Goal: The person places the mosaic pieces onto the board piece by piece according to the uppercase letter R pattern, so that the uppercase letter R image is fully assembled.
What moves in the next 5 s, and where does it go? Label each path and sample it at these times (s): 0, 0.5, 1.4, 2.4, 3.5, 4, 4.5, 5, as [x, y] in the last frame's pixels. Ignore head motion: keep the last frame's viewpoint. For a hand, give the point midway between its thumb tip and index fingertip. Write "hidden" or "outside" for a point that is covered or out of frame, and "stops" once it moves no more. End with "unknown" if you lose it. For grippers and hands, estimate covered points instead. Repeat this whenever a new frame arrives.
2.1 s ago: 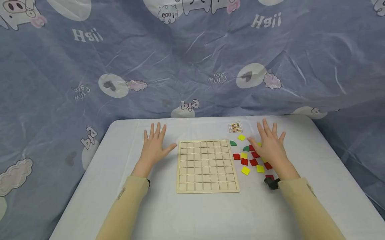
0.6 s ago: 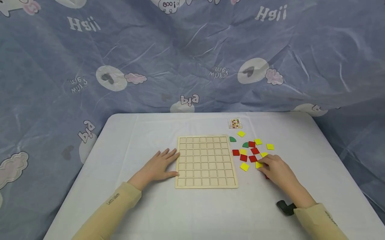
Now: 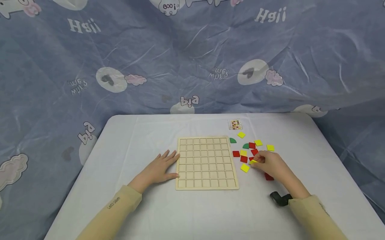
yellow square tile: [253, 162] [216, 144] [196, 147] stops
red square tile: [252, 145] [252, 145] [252, 145] [252, 145] [252, 145] [227, 140] [206, 144] [204, 146]
right hand: [257, 165] [221, 146] [200, 146] [251, 140] [256, 146] [231, 140] [210, 143] [207, 146]

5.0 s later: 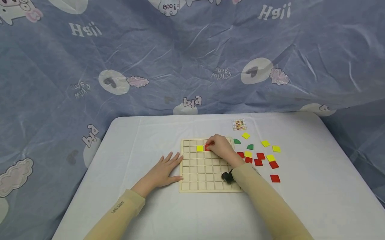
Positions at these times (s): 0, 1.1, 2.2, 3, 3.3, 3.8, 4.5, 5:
yellow square tile: [246, 135] hidden [242, 133] [214, 147] stops
right hand: [210, 147] [243, 133] [248, 134] [219, 145] [219, 146] [222, 144] [253, 146] [254, 150]

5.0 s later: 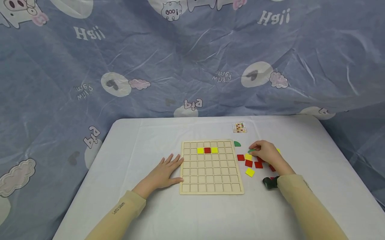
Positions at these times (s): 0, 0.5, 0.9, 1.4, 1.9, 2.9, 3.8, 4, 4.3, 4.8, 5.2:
green quarter-circle tile: [251, 151] [247, 148] [227, 146] [221, 149] stops
red square tile: [241, 157] [241, 157] [241, 157] hidden hidden [240, 157] [236, 153] [229, 152] [223, 156] stops
right hand: [254, 152] [250, 148] [232, 146] [225, 148] [227, 148] [245, 156] [241, 153] [234, 152] [227, 154] [227, 154] [241, 143]

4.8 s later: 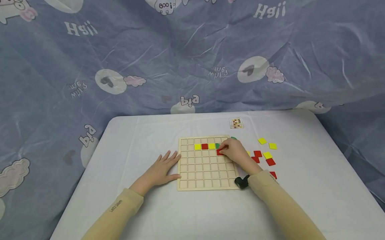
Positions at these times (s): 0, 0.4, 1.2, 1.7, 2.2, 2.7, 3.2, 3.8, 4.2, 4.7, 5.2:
green quarter-circle tile: [233, 138] [233, 138] [233, 139] [233, 139] [222, 157] stops
yellow square tile: [248, 153] [248, 153] [248, 153] [248, 153] [248, 153] [248, 153] [248, 153] [248, 153] [245, 153] [245, 154] [224, 153]
right hand: [224, 150] [238, 139] [236, 139] [237, 141] [227, 155] [224, 157] [224, 158] [248, 152] [248, 154] [247, 154] [228, 152]

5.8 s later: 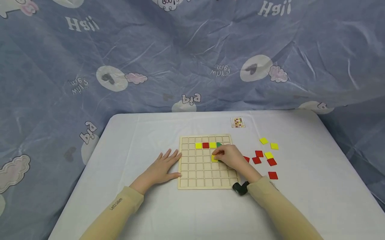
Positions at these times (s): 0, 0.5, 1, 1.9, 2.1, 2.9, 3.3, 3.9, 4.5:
red square tile: [247, 159] [247, 159] [247, 159] [245, 159] [243, 157] [208, 156] [207, 158] stops
right hand: [218, 157] [219, 157] [243, 152] [248, 160] [245, 157] [212, 155] [210, 157] [223, 153] [249, 164]

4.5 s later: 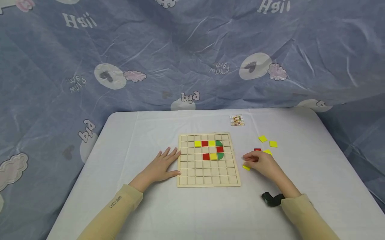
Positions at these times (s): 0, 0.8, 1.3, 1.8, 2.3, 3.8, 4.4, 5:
yellow square tile: [246, 167] [246, 166] [230, 155] [201, 155] [198, 157] stops
red square tile: [255, 160] [255, 160] [255, 160] [255, 160] [255, 160] [255, 160] [248, 156] [210, 145]
right hand: [248, 162] [249, 169] [235, 155] [206, 154] [202, 156] [259, 160] [252, 157] [214, 146]

